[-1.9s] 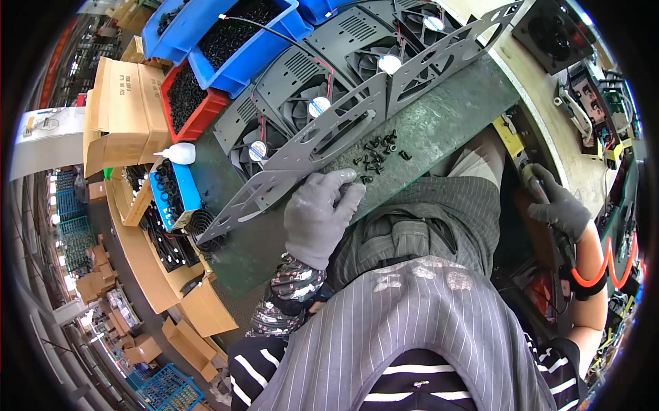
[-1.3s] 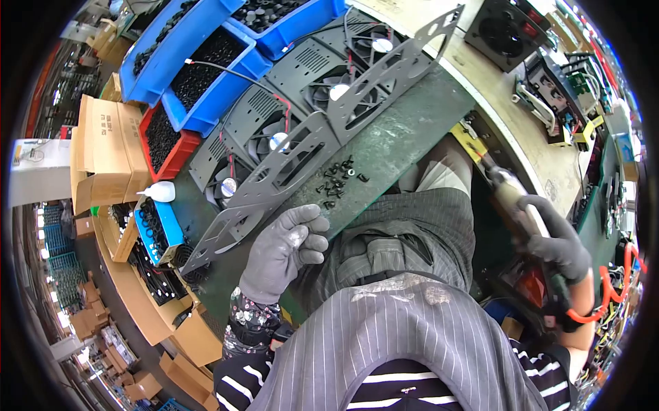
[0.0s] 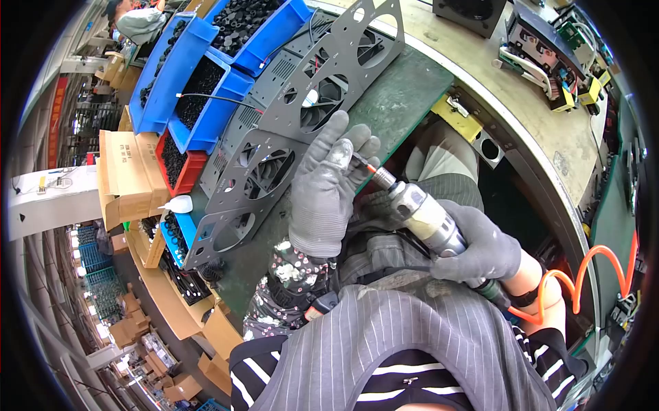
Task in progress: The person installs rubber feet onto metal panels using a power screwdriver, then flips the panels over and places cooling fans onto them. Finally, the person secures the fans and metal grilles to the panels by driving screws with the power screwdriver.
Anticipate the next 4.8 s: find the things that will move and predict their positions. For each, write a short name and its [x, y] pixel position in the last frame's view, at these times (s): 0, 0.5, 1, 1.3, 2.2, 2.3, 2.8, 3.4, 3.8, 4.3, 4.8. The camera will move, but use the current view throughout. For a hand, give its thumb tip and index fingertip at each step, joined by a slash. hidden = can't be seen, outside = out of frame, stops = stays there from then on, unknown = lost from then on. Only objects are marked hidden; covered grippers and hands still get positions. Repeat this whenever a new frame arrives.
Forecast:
pneumatic screwdriver with orange hose: [432, 224] [487, 143] [463, 156] [475, 162] [448, 209] [434, 249] [469, 229] [503, 107] [495, 74] [483, 66] [476, 64]
round black wire fan grille: hidden hidden hidden [196, 272] [185, 307] [243, 305] [342, 166] [365, 98] [376, 64] [387, 33] [387, 33]
black cooling fan: [339, 42] [339, 42] [339, 42] [339, 42] [339, 42] [339, 42] [339, 42] [339, 42] [339, 42] [339, 42] [354, 36]
bent gray metal panel: [368, 43] [368, 43] [368, 43] [368, 43] [368, 43] [368, 43] [368, 43] [368, 43] [370, 26] stops
small black screw: [355, 155] outside hidden hidden hidden hidden [360, 142] [410, 29] [395, 8] [394, 8] [401, 14]
left hand: [339, 143]/[344, 118] [431, 212]/[428, 183] [429, 220]/[421, 192] [257, 294]/[249, 281] [173, 305]/[170, 302] [225, 292]/[223, 289] [338, 161]/[323, 160] [375, 74]/[386, 34] [378, 56]/[382, 22] [403, 107]/[414, 78] [344, 63]/[340, 64]
right hand: [436, 273]/[420, 228] [542, 186]/[440, 116] [478, 142]/[431, 124] [487, 168]/[434, 147] [460, 261]/[429, 199] [448, 301]/[418, 238] [475, 282]/[450, 225] [515, 140]/[482, 108] [506, 98]/[474, 76] [502, 89]/[465, 72] [499, 86]/[459, 77]

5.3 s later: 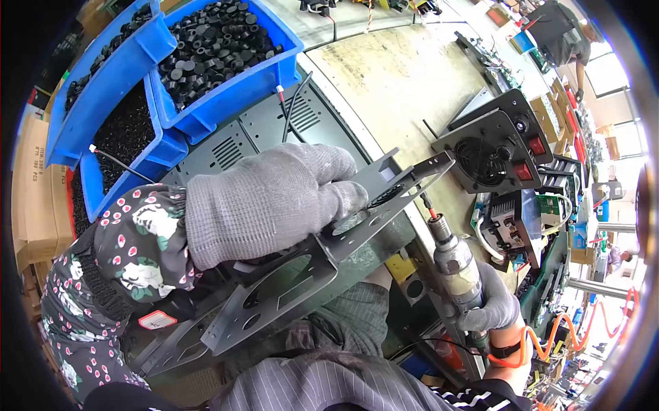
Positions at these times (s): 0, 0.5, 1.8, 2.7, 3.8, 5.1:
pneumatic screwdriver with orange hose: [460, 277] [461, 281] [357, 358] [363, 381] [447, 216] [447, 232]
round black wire fan grille: [389, 194] [389, 194] [389, 194] [389, 194] [364, 218] [359, 222]
black cooling fan: [369, 185] [370, 186] [371, 207] [371, 207] hidden hidden
bent gray metal panel: [386, 206] [384, 207] [359, 234] stops
small black screw: hidden hidden hidden [289, 340] [461, 26] hidden
left hand: [352, 197]/[347, 192] [357, 204]/[350, 186] [244, 337]/[245, 327] [284, 343]/[290, 327] [381, 272]/[365, 214] [355, 254]/[333, 241]
right hand: [464, 329]/[439, 276] [465, 327]/[440, 273] [354, 388]/[341, 337] outside/[349, 377] [419, 277]/[412, 193] [413, 286]/[404, 209]

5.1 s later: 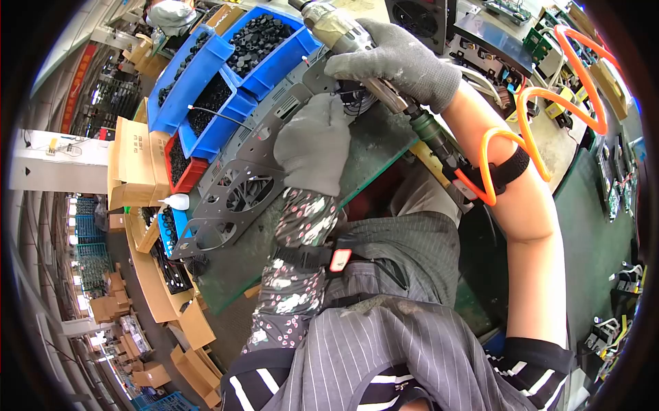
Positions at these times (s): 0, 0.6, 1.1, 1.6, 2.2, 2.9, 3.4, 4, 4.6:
pneumatic screwdriver with orange hose: [355, 46] [429, 182] [412, 169] [409, 165] [402, 169] [394, 167] [403, 181] [404, 209] [357, 272]
round black wire fan grille: [355, 99] [360, 85] stops
bent gray metal panel: [327, 82] [347, 70] [346, 69] [345, 71] [337, 98] [339, 103] [343, 85] stops
small black screw: hidden [357, 107] [335, 99] [330, 92] [325, 93] [326, 92] hidden hidden hidden
left hand: [338, 101]/[329, 104] [327, 71]/[312, 72] [322, 70]/[313, 81] [323, 70]/[317, 79] [319, 77]/[304, 102] [332, 74]/[315, 94] [227, 98]/[239, 66] [262, 234]/[258, 225] [270, 223]/[278, 211]
right hand: [333, 71]/[332, 50] [425, 219]/[414, 177] [406, 204]/[398, 165] [407, 200]/[392, 161] [393, 201]/[390, 164] [396, 187]/[380, 160] [392, 214]/[396, 179] [395, 248]/[400, 198] [357, 317]/[348, 268]

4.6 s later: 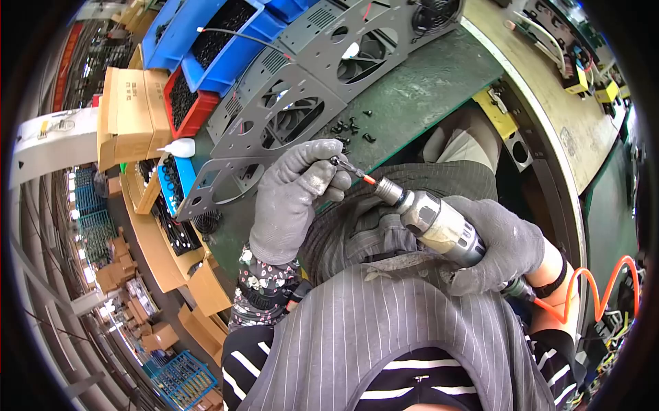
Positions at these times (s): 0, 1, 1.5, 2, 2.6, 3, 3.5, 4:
pneumatic screwdriver with orange hose: [448, 232] [483, 220] [495, 141] [479, 124] [479, 120] [478, 116] [477, 118] [480, 163]
bent gray metal panel: [414, 15] [414, 15] [414, 15] outside outside [420, 1] [415, 0] outside
small black screw: [336, 160] [388, 146] [436, 47] [423, 35] [426, 33] [423, 37] [416, 38] [415, 38]
left hand: [328, 163]/[336, 147] [397, 132]/[396, 134] outside outside/[403, 5] outside/[415, 4] outside outside [367, 143]/[366, 130]
right hand: [455, 291]/[428, 225] [489, 267]/[468, 202] [493, 175]/[479, 135] [475, 146]/[460, 118] [479, 137]/[455, 120] [479, 134]/[454, 116] [472, 136]/[457, 115] [471, 188]/[476, 156]

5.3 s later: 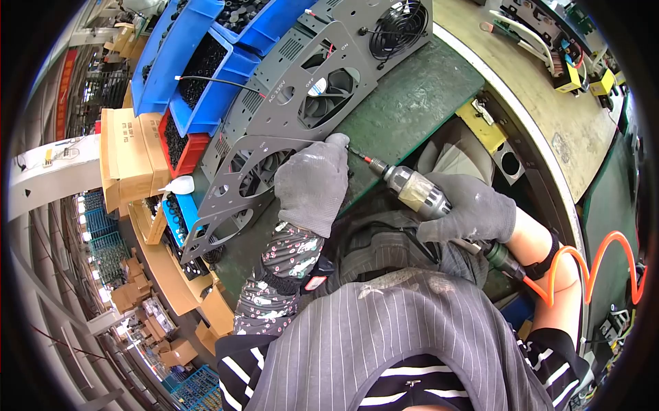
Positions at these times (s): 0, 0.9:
left hand: [343, 150]/[339, 142] [329, 187]/[347, 156]

